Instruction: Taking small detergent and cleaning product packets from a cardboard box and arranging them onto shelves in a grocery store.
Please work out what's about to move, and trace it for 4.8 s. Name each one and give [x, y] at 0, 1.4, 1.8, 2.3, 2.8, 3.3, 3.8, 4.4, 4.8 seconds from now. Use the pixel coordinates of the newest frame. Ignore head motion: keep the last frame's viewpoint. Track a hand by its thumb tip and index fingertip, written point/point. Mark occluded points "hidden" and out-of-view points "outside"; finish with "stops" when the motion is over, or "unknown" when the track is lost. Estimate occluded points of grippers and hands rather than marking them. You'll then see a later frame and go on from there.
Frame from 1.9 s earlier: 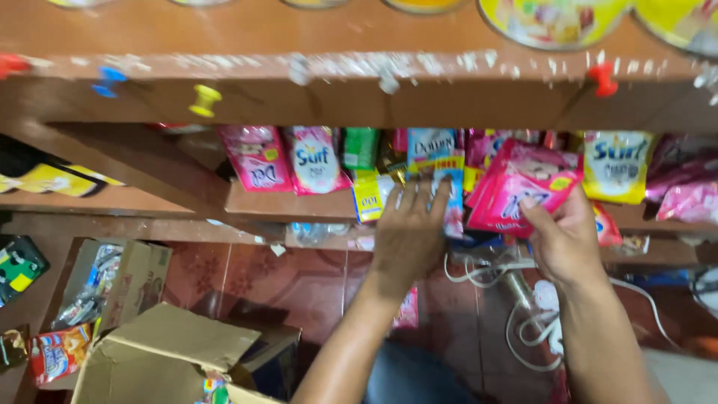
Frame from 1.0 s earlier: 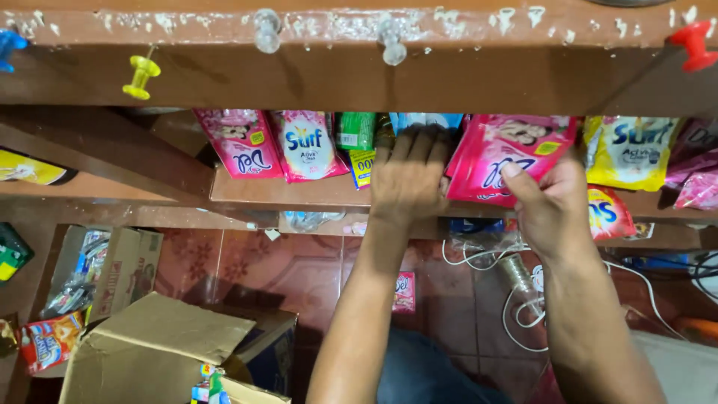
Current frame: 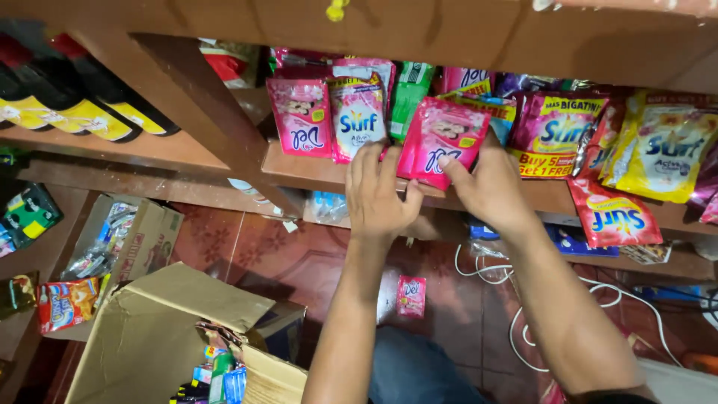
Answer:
pink Del sachet stack: [443, 144] [429, 158] [422, 171] [428, 105] [443, 144] [463, 156] hidden hidden hidden
open cardboard box of sachets: [185, 346] [185, 346] [185, 346] [185, 346] [185, 346] [185, 346] [185, 346] outside outside
left hand: [413, 179]/[395, 145] [408, 196]/[388, 157] [409, 205]/[391, 163] [408, 192]/[403, 168] [422, 191]/[405, 159] [387, 216]/[362, 192] outside outside outside
right hand: [442, 154]/[460, 121] [432, 183]/[449, 192] [435, 191]/[454, 200] [412, 162]/[409, 147] [445, 171]/[467, 181] [425, 208]/[429, 204] [234, 384]/[234, 370] outside outside

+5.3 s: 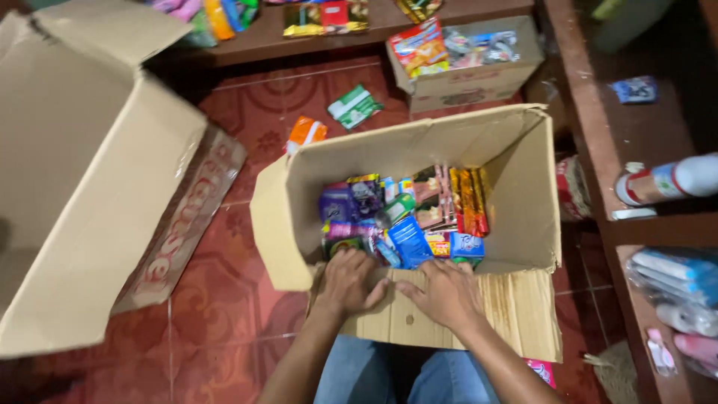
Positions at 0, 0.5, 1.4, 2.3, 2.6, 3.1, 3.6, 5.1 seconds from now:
open cardboard box of sachets: [413, 222] [420, 234] [398, 210] stops
pink and black Cream Silk sachets: [432, 196] [432, 196] [411, 177] [423, 188] [423, 199] [419, 216] [411, 198] [423, 216]
left hand: [384, 283]/[373, 266] [387, 287]/[377, 253] [388, 164]/[383, 167] [418, 190]/[407, 181] [419, 185]/[419, 182] [411, 199]/[416, 190] [390, 173]/[378, 164] [402, 197]/[401, 196]
right hand: [398, 289]/[417, 268] [409, 277]/[423, 254] [410, 189]/[423, 191] [429, 203]/[434, 193] [425, 193]/[424, 180] [421, 196]/[429, 189] [443, 211]/[474, 205] [428, 203]/[438, 204]

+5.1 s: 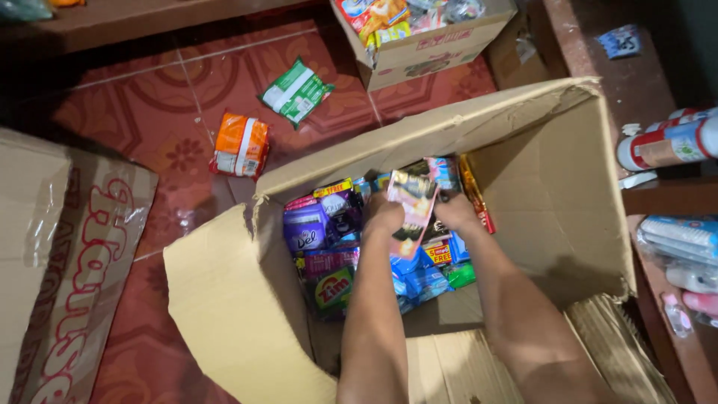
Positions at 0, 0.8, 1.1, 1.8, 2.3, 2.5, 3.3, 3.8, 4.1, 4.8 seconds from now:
pink and black Cream Silk sachets: [409, 211] [428, 192] [420, 195] [405, 199] [411, 199] [409, 201] [408, 200] [407, 201] [404, 198] [405, 193]
blue Del sachets: [473, 244] [473, 244] [473, 244] [459, 222] [459, 245] [459, 232] [448, 236] [448, 214] [439, 208] [462, 203]
left hand: [398, 203]/[392, 199] [424, 180]/[405, 163] [413, 179]/[398, 166] [394, 174]/[382, 171] [396, 176]/[388, 175] [397, 175]/[387, 172] [396, 174]/[389, 172] [389, 170]/[387, 178] [378, 154]/[376, 162] [384, 155]/[386, 164]
right hand: [426, 203]/[434, 201] [430, 176]/[430, 157] [447, 175]/[433, 162] [461, 218]/[472, 217] [446, 218]/[451, 213] [464, 218]/[475, 218] [434, 234]/[440, 228] [439, 213]/[442, 190] [432, 223]/[440, 199] [423, 231]/[431, 213]

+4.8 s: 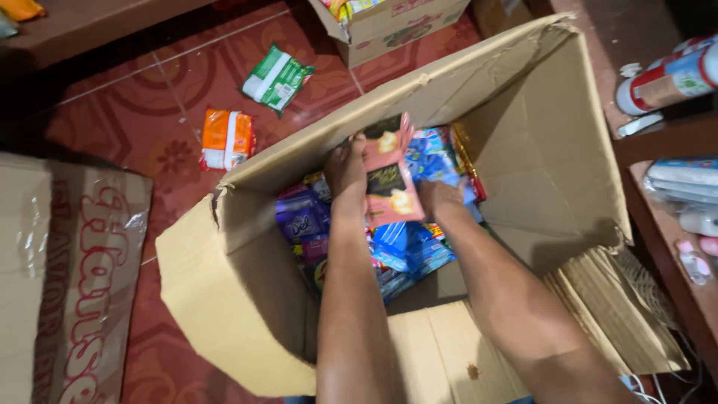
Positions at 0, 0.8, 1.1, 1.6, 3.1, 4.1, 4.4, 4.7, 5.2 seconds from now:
pink and black Cream Silk sachets: [388, 172] [292, 255] [344, 238] [326, 219] outside outside outside outside outside
purple Del sachet stack: [298, 217] hidden hidden [377, 162] outside outside outside outside outside
blue Del sachets: [438, 174] [438, 204] stops
left hand: [360, 134]/[365, 144] [265, 226]/[255, 216] [313, 232]/[306, 225] [306, 221]/[295, 209] outside outside outside outside outside
right hand: [414, 208]/[421, 188] [320, 197]/[319, 180] [316, 183]/[306, 171] [368, 163]/[361, 155] outside outside outside outside outside

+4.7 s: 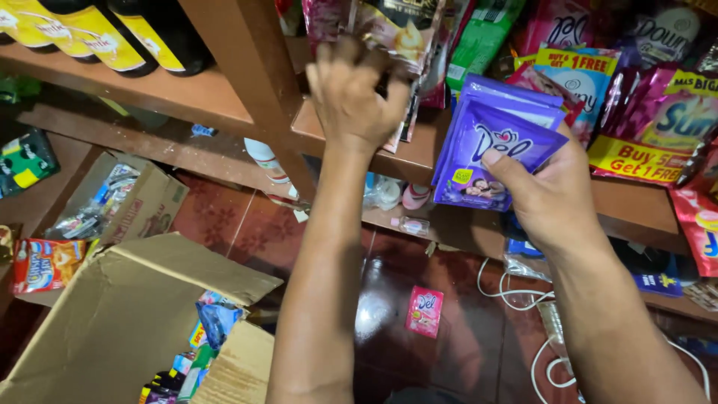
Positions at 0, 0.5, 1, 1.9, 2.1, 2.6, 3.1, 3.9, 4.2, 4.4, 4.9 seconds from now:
pink Del sachet stack: [543, 90] [543, 90] [543, 90] [519, 118] [510, 81] [499, 118] [491, 117] hidden hidden hidden hidden
pink and black Cream Silk sachets: [393, 50] [400, 70] [391, 58] [346, 75] [346, 75] [346, 75] [346, 75] hidden hidden hidden hidden
purple Del sachet stack: [494, 146] [492, 84] [474, 72] [435, 66] [435, 66] [435, 66] [435, 66] hidden hidden hidden hidden
left hand: [382, 64]/[366, 66] [410, 108]/[402, 63] [404, 88]/[390, 44] [416, 140]/[396, 121] [422, 145]/[408, 129] [439, 170]/[428, 155] [389, 196]/[375, 185] outside outside outside outside
right hand: [486, 152]/[502, 112] [478, 93]/[484, 76] [470, 87]/[552, 17] [493, 166]/[517, 129] [491, 141]/[493, 114] [469, 166]/[507, 132] [438, 217]/[453, 191] outside/[78, 386] outside outside outside

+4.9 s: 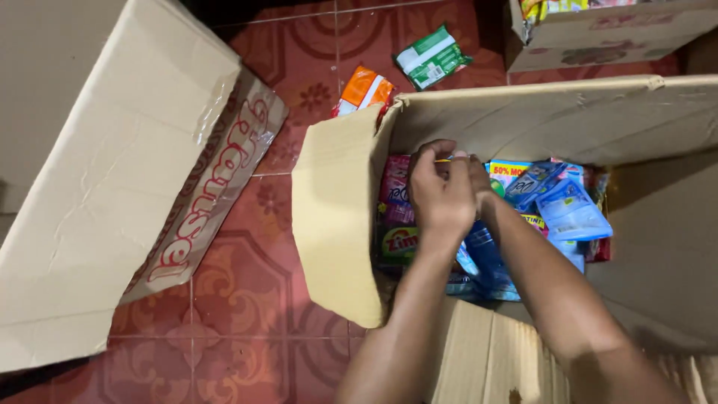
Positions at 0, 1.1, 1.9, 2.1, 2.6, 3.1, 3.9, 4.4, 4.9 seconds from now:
dark purple Downy packs with yellow tops: hidden [489, 177] [494, 174] [503, 173] [532, 165] [501, 168] [562, 194] outside hidden
pink Del sachet stack: [396, 189] [396, 189] [396, 189] [396, 189] hidden hidden [680, 187] outside hidden
left hand: [456, 153]/[450, 147] [482, 170]/[478, 165] [517, 166]/[509, 155] [517, 162]/[503, 150] [547, 150]/[501, 148] [516, 158]/[494, 145] [580, 205]/[576, 156] outside unknown
right hand: [437, 176]/[429, 173] [531, 151]/[511, 177] [540, 120]/[504, 130] [514, 147]/[495, 146] [518, 152]/[496, 145] [510, 168]/[499, 157] outside unknown

